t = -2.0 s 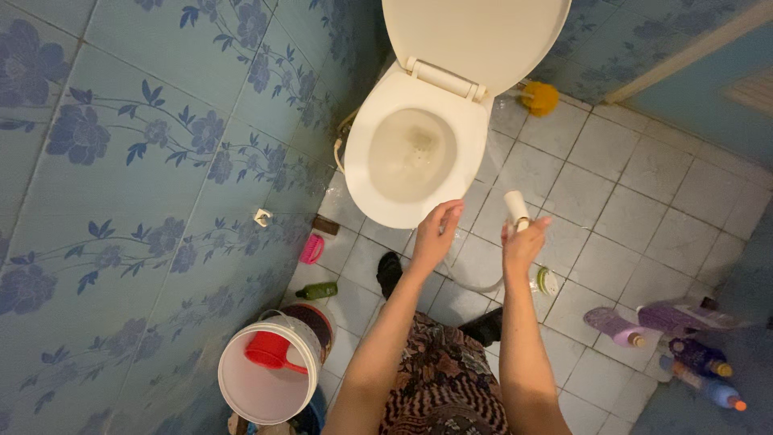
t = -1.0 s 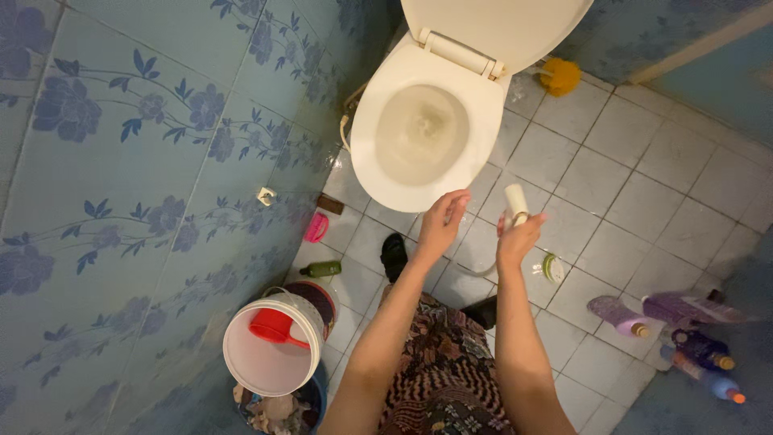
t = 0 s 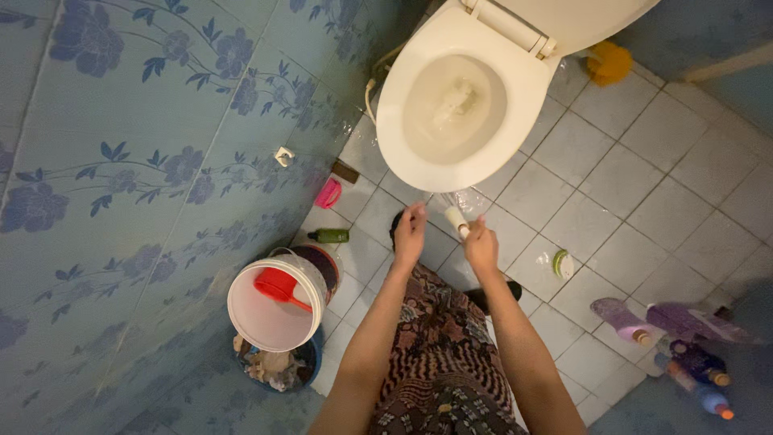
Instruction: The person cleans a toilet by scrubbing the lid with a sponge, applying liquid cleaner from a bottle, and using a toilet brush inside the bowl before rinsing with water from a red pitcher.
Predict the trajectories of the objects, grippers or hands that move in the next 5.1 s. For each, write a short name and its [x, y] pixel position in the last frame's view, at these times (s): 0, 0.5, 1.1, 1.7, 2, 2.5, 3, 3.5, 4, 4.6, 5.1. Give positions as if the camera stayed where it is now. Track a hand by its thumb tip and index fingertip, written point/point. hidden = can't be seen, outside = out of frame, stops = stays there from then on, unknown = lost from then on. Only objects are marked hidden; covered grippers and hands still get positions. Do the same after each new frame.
white bidet sprayer with hose: [457, 221] [532, 220] [476, 243] [494, 258] [456, 259] [379, 221] [330, 121] [314, 155] [345, 193] [304, 149] [304, 149]
left hand: [423, 211]/[421, 204] [478, 232]/[471, 210] [473, 240]/[481, 245] [488, 264]/[489, 259] [448, 269]/[452, 258] [349, 251]/[336, 234] [280, 213]/[281, 205] [286, 197]/[289, 192] [289, 217]/[297, 216] [324, 247]/[329, 247] [460, 311]/[456, 295]
right hand: [481, 215]/[463, 236] [552, 232]/[525, 229] [522, 214]/[503, 211] [511, 202]/[515, 223] [469, 233]/[470, 248] [367, 243]/[366, 239] [291, 138]/[297, 129] [291, 166]/[295, 152] [332, 189]/[337, 186] [377, 257]/[378, 252] [513, 357]/[492, 348]

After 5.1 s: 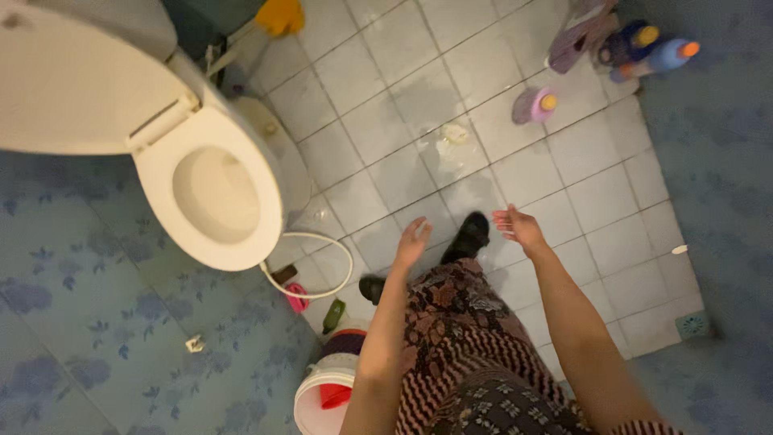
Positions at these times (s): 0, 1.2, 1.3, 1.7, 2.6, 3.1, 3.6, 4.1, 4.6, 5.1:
light blue cleaner bottle with orange label: [652, 60] [652, 60] [652, 60] [652, 60] [675, 40] [653, 14] [477, 90] [303, 210] [295, 207] [263, 197]
orange bottle cap: [688, 50] [688, 50] [688, 50] [688, 50] hidden hidden hidden [323, 150] [318, 151] [260, 133]
left hand: [427, 223]/[421, 215] [387, 114]/[380, 99] [380, 117]/[376, 105] [413, 118]/[412, 114] [574, 97]/[567, 96] [633, 87]/[611, 40] [498, 129]/[465, 92] [362, 212]/[333, 190] [353, 214]/[331, 194] [322, 197]/[294, 190]
right hand: [509, 204]/[492, 217] [441, 104]/[430, 108] [444, 115]/[437, 117] [507, 120]/[506, 123] [657, 79]/[666, 48] [673, 69]/[667, 47] [487, 39]/[510, 33] [296, 162]/[275, 150] [296, 158]/[281, 165] [249, 131]/[241, 135]

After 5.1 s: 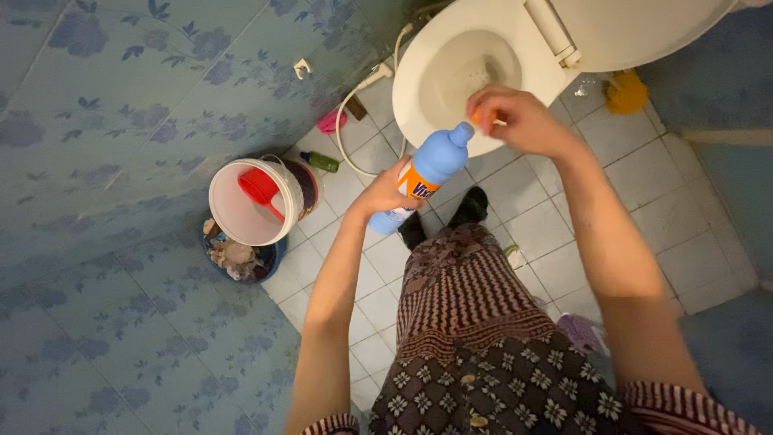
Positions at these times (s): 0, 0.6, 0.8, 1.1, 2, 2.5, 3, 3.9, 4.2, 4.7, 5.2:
light blue cleaner bottle with orange label: [420, 179] [457, 187] [461, 183] [445, 192] [437, 214] [461, 221] [461, 197] [473, 304] [503, 362] [543, 419] [551, 431]
orange bottle cap: [482, 117] [478, 203] [485, 199] [470, 201] hidden hidden hidden hidden hidden hidden outside
left hand: [420, 208]/[418, 162] [468, 192]/[457, 193] [474, 187]/[462, 190] [458, 189]/[447, 200] [451, 207]/[438, 218] [476, 207]/[475, 218] [468, 214]/[468, 195] [452, 318]/[480, 287] [480, 369]/[511, 349] [522, 427]/[553, 408] outside/[564, 425]
right hand: [492, 132]/[488, 125] [463, 175]/[462, 187] [469, 168]/[470, 186] [450, 176]/[460, 196] [448, 193]/[451, 212] [473, 193]/[484, 218] [484, 193]/[473, 190] [508, 358]/[519, 351] [536, 414]/[554, 409] outside outside

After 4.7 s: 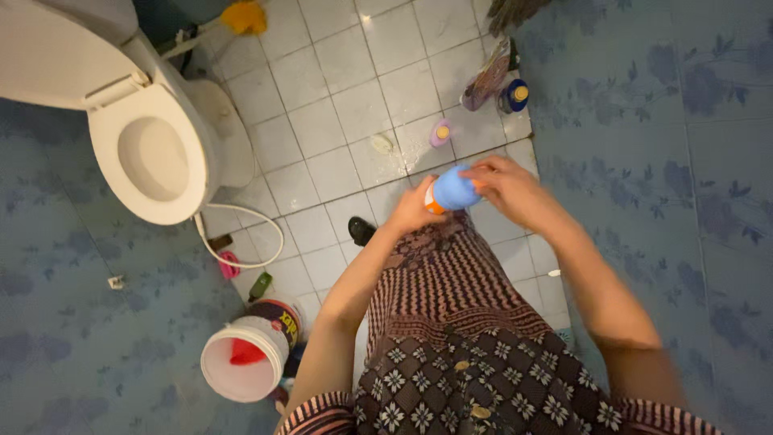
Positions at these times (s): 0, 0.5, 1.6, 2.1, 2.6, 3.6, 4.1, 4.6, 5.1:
light blue cleaner bottle with orange label: [447, 192] [467, 187] [465, 183] [475, 188] [523, 148] [519, 111] stops
orange bottle cap: hidden [503, 177] [500, 161] [504, 176] [544, 161] [517, 108] stops
yellow toilet brush: [244, 17] [244, 17] [244, 17] [244, 17] [244, 17] [244, 17] [244, 17] [255, 15] [268, 14]
left hand: [446, 218]/[437, 179] [461, 208]/[455, 172] [458, 205]/[455, 169] [468, 213]/[467, 178] [523, 188]/[502, 161] [395, 169]/[393, 168] [258, 126]/[261, 125] [207, 111]/[211, 110] [206, 132]/[215, 131]
right hand: [476, 191]/[468, 170] [495, 163]/[513, 164] [496, 167]/[499, 148] [486, 183]/[500, 162] [536, 157]/[550, 153] [445, 104]/[452, 103] [281, 80]/[284, 91] [231, 48]/[235, 54] [284, 28]/[296, 32]

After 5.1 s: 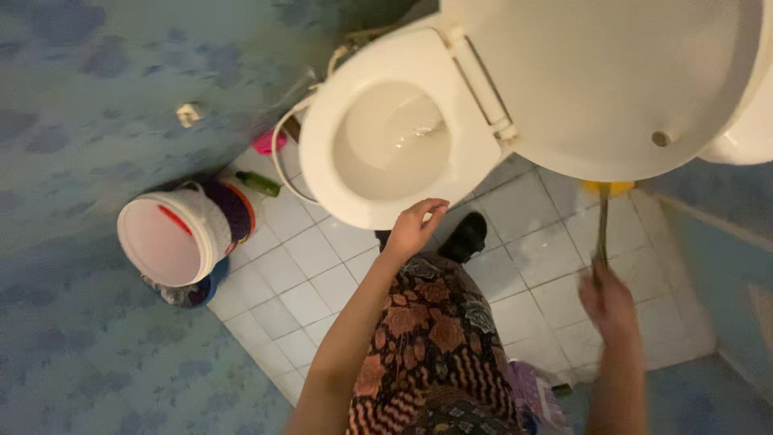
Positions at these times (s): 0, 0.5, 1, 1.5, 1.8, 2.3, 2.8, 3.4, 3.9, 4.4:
yellow toilet brush: [606, 186] [422, 152] [434, 134] [420, 138] [442, 124] [438, 124] [453, 138] [437, 140] [444, 121] [413, 127]
left hand: [443, 208]/[445, 203] [396, 207]/[402, 201] [376, 212]/[380, 205] [376, 209]/[380, 201] [369, 211]/[374, 203] [369, 215]/[374, 205] [372, 213]/[375, 204] [369, 212]/[373, 202] [377, 215]/[379, 204] [383, 209]/[385, 199]
right hand: [594, 269]/[587, 277] [493, 269]/[500, 252] [447, 192]/[453, 188] [429, 207]/[435, 202] [482, 163]/[480, 171] [438, 178]/[439, 183] [510, 201]/[502, 183] [464, 197]/[468, 195] [469, 166]/[463, 173] [434, 190]/[428, 203]

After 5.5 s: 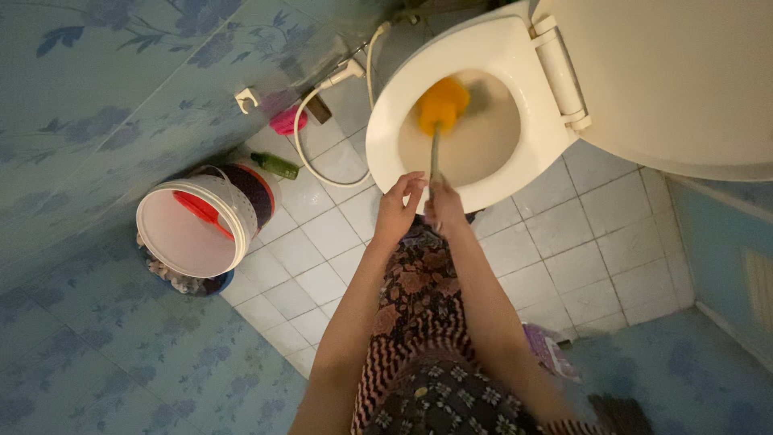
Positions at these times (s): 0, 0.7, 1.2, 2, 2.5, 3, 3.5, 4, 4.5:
yellow toilet brush: [442, 105] [430, 124] [479, 115] [442, 135] [428, 139] [476, 104] [414, 142] [470, 94] [423, 129]
left hand: [420, 186]/[420, 173] [420, 190]/[418, 176] [410, 197]/[410, 183] [408, 194]/[407, 181] [404, 188]/[403, 175] [401, 194]/[401, 181] [399, 188]/[399, 175] [396, 191]/[395, 178] [402, 190]/[402, 177]
right hand: [442, 176]/[434, 178] [458, 205]/[461, 186] [516, 173]/[517, 163] [460, 193]/[460, 193] [451, 210]/[452, 201] [466, 170]/[466, 162] [470, 212]/[468, 201] [520, 126]/[531, 136] [448, 177]/[450, 181]

